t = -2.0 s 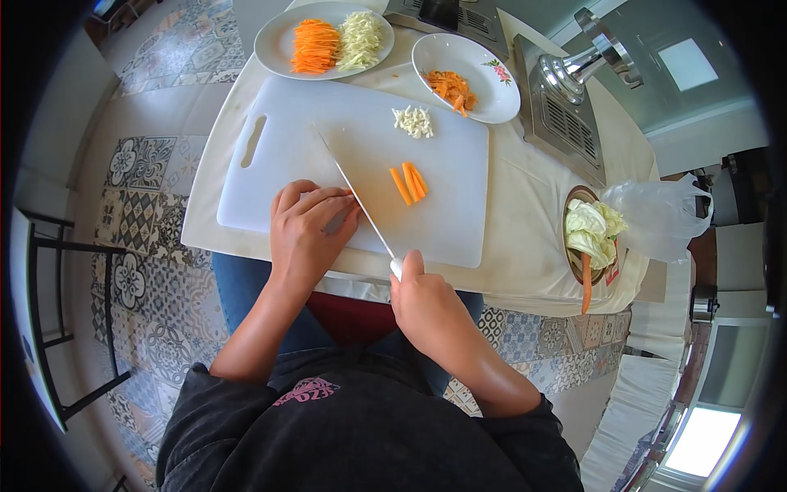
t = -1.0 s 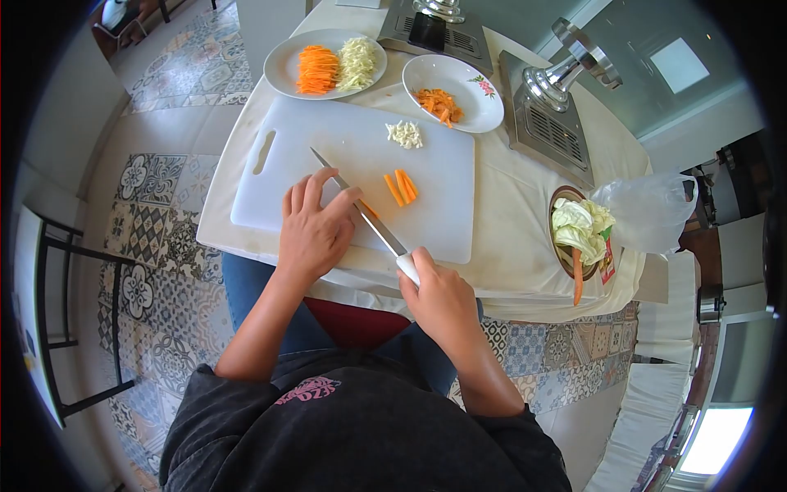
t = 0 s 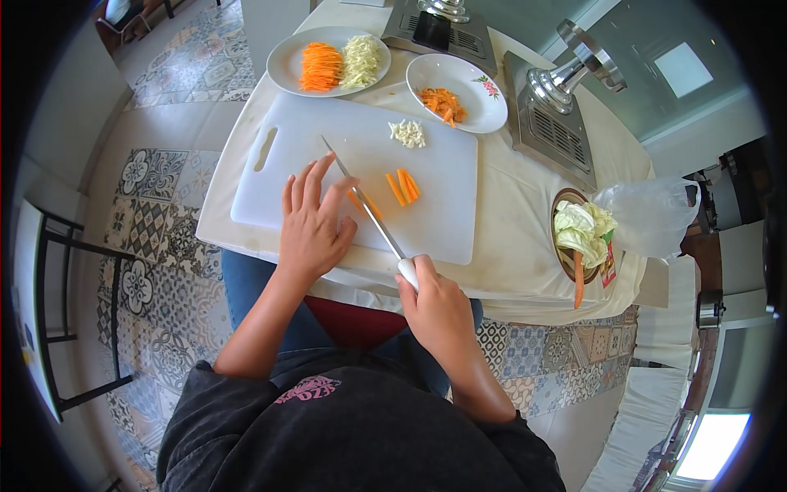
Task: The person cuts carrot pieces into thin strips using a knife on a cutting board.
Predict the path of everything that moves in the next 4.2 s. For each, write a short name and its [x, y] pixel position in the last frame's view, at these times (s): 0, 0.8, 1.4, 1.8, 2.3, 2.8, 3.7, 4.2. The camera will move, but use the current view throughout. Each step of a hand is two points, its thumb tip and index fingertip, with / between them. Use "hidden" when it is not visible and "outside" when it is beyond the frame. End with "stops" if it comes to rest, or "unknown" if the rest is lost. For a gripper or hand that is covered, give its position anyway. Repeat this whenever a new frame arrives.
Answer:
white-handled kitchen knife: [375, 220] [369, 217] [369, 218] [366, 213] [384, 216] [382, 225] [400, 233] [395, 230]
left hand: [339, 213]/[351, 182] [344, 202]/[340, 194] [344, 202]/[341, 194] [344, 202]/[340, 195] [343, 200]/[340, 194] [335, 219]/[352, 191] [331, 201]/[331, 182] [340, 206]/[345, 198]
right hand: [401, 278]/[415, 273] [396, 280]/[413, 282] [397, 281]/[413, 280] [395, 270]/[412, 271] [409, 283]/[426, 286] [413, 284]/[426, 273] [427, 310]/[439, 308] [421, 302]/[436, 302]

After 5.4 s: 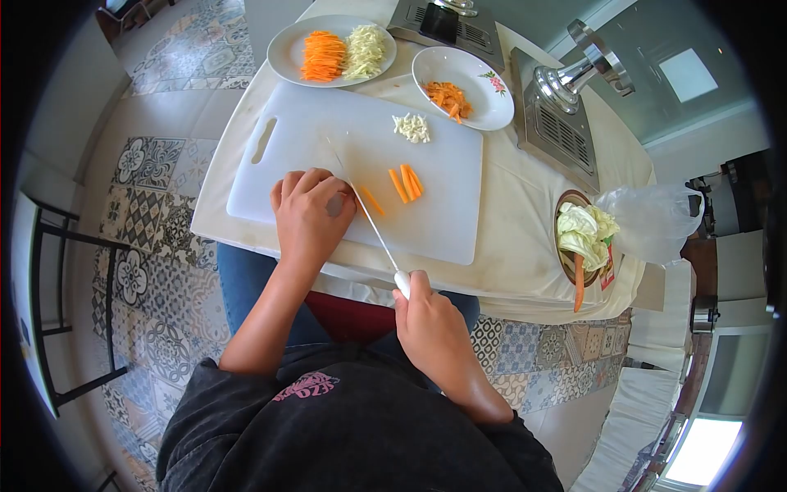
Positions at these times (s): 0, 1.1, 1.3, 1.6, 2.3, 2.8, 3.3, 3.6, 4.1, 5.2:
white-handled kitchen knife: [371, 223] [388, 248] [387, 243] [389, 231] [406, 246] [409, 247] [413, 243] [408, 238] [403, 236] [413, 246]
carrot piece: [355, 203] [355, 201] [357, 201] [367, 205] [360, 210] [368, 216] [356, 219] stops
left hand: [344, 198]/[344, 192] [343, 196]/[343, 190] [343, 199]/[343, 191] [332, 196]/[332, 188] [336, 213]/[352, 204] [343, 220]/[364, 208] [334, 217]/[350, 203] [340, 213]/[360, 194] [344, 211]/[361, 194] [345, 207]/[356, 196]
right hand: [395, 294]/[413, 294] [411, 310]/[427, 307] [415, 308]/[431, 302] [413, 301]/[428, 295] [429, 318]/[441, 318] [434, 316]/[445, 316] [438, 306]/[451, 305] [431, 299]/[449, 302] [433, 294]/[450, 296] [438, 309]/[452, 307]

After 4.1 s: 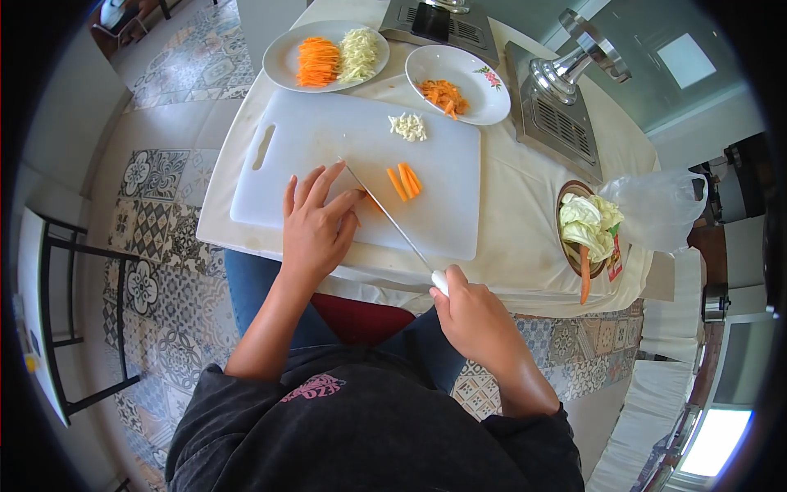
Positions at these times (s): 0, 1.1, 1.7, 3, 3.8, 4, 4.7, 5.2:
white-handled kitchen knife: [402, 234] [413, 243] [435, 255] [495, 229] [512, 194] stops
carrot piece: [355, 219] [355, 219] [355, 219] [365, 201] [312, 47] [308, 52] hidden hidden
thin carrot strip: [371, 203] [370, 203] [368, 204] [369, 195] [366, 216] [366, 216] [371, 219] [312, 54]
left hand: [344, 211]/[360, 194] [345, 208]/[355, 196] [324, 209]/[338, 186] [355, 199]/[352, 196] [317, 52]/[313, 53] [314, 51]/[316, 48] [361, 220]/[360, 218] [313, 53]/[312, 51]
right hand: [434, 290]/[452, 291] [440, 305]/[455, 303] [459, 320]/[473, 320] [488, 269]/[475, 273] [501, 225]/[489, 229] stops

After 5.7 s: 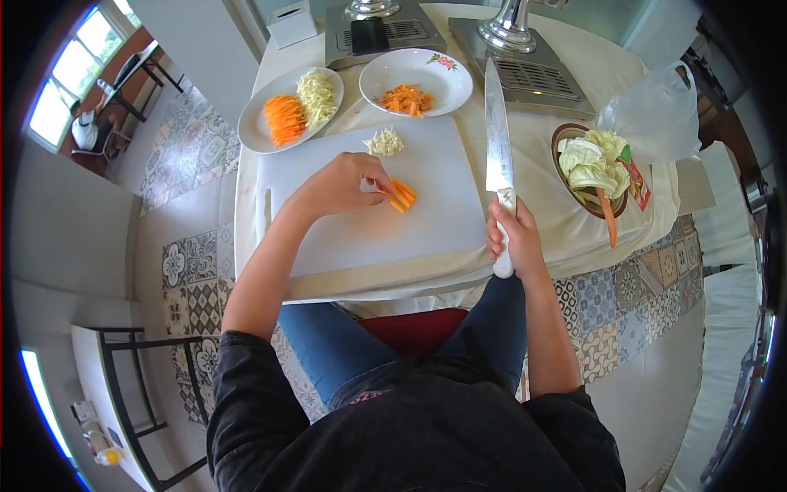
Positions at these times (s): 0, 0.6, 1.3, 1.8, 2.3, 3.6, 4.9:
white-handled kitchen knife: [499, 164] [500, 167] [433, 229] [419, 229] [417, 229] [414, 231] [409, 233]
carrot stick: [393, 202] [388, 218] stops
left hand: [381, 200]/[386, 193] [370, 218]/[375, 213] [364, 155]/[367, 144] [378, 164]/[383, 143] [379, 168]/[384, 141] [371, 155]/[371, 130] [378, 166]/[376, 132]
right hand: [495, 202]/[491, 209] [493, 201]/[491, 207] [473, 260]/[490, 257] [454, 254]/[471, 250] [453, 256]/[470, 253] [453, 260]/[469, 257] [448, 259]/[462, 253]

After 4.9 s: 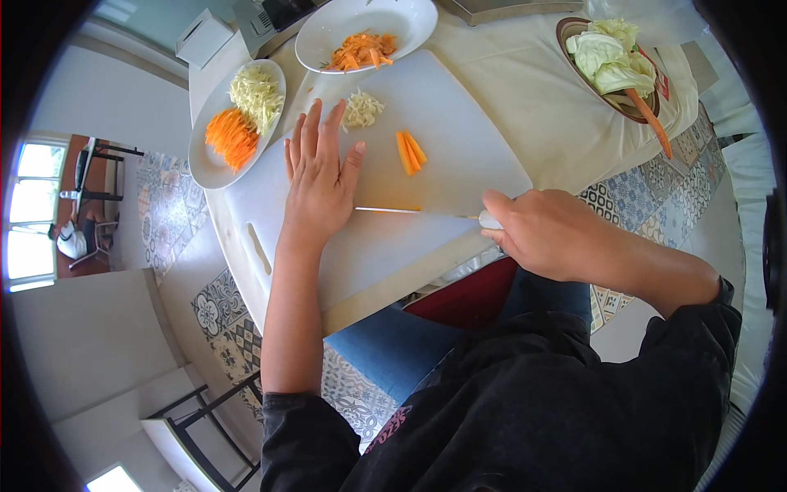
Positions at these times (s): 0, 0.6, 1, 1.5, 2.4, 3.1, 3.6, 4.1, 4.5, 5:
white-handled kitchen knife: [433, 214] [441, 210] [429, 216] [458, 225] [539, 181] [504, 197] [524, 187] [524, 188] [517, 188] [493, 200]
carrot stick: [405, 154] [405, 154] [405, 154] [405, 154] [398, 164] [388, 196] stops
slim carrot stick: [412, 153] [412, 153] [412, 153] [412, 153] [412, 153] [412, 153] [422, 177] [410, 173] [401, 163] [401, 163]
left hand: [359, 144]/[339, 104] [394, 217]/[405, 193] [378, 220]/[396, 204] [368, 223]/[389, 194] [386, 176]/[393, 150] [369, 201]/[379, 190] [381, 211]/[408, 192] [387, 200]/[413, 181] [374, 181]/[377, 166] [335, 169]/[338, 165]
right hand: [493, 231]/[507, 216] [498, 234]/[507, 219] [485, 240]/[499, 224] [514, 248]/[530, 232] [594, 232]/[608, 225] [564, 233]/[582, 223] [584, 234]/[598, 226] [583, 235]/[601, 229] [580, 238]/[598, 232] [555, 243]/[576, 235]

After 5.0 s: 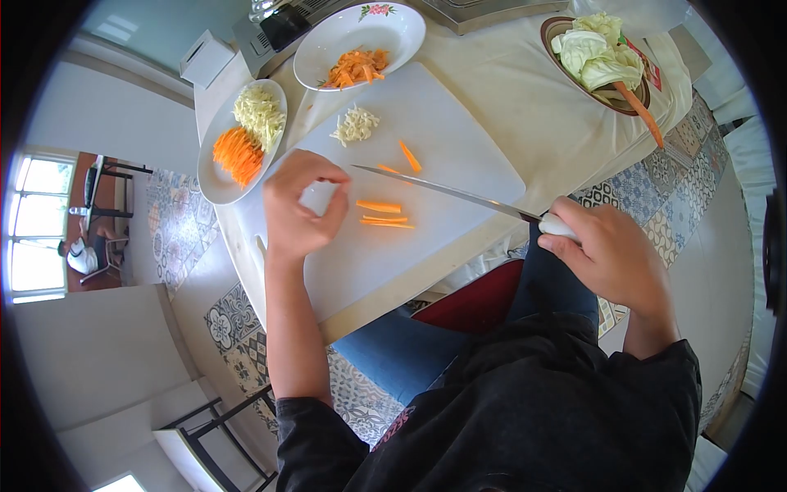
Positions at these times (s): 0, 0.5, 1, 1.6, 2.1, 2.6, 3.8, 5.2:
white-handled kitchen knife: [484, 203] [425, 212] [423, 211] [419, 217] [421, 218] [430, 213] [422, 215] [424, 218]
left hand: [334, 181]/[337, 178] [343, 155]/[336, 130] [344, 154]/[340, 130] [348, 157]/[351, 124] [350, 161]/[344, 122] [353, 159]/[341, 121] [350, 159]/[345, 120] [384, 234]/[389, 205]
right hand: [547, 241]/[567, 231] [477, 232]/[496, 220] [471, 232]/[492, 222] [470, 243]/[491, 237] [483, 243]/[491, 234] [487, 238]/[505, 226] [472, 235]/[490, 227] [476, 240]/[487, 232]

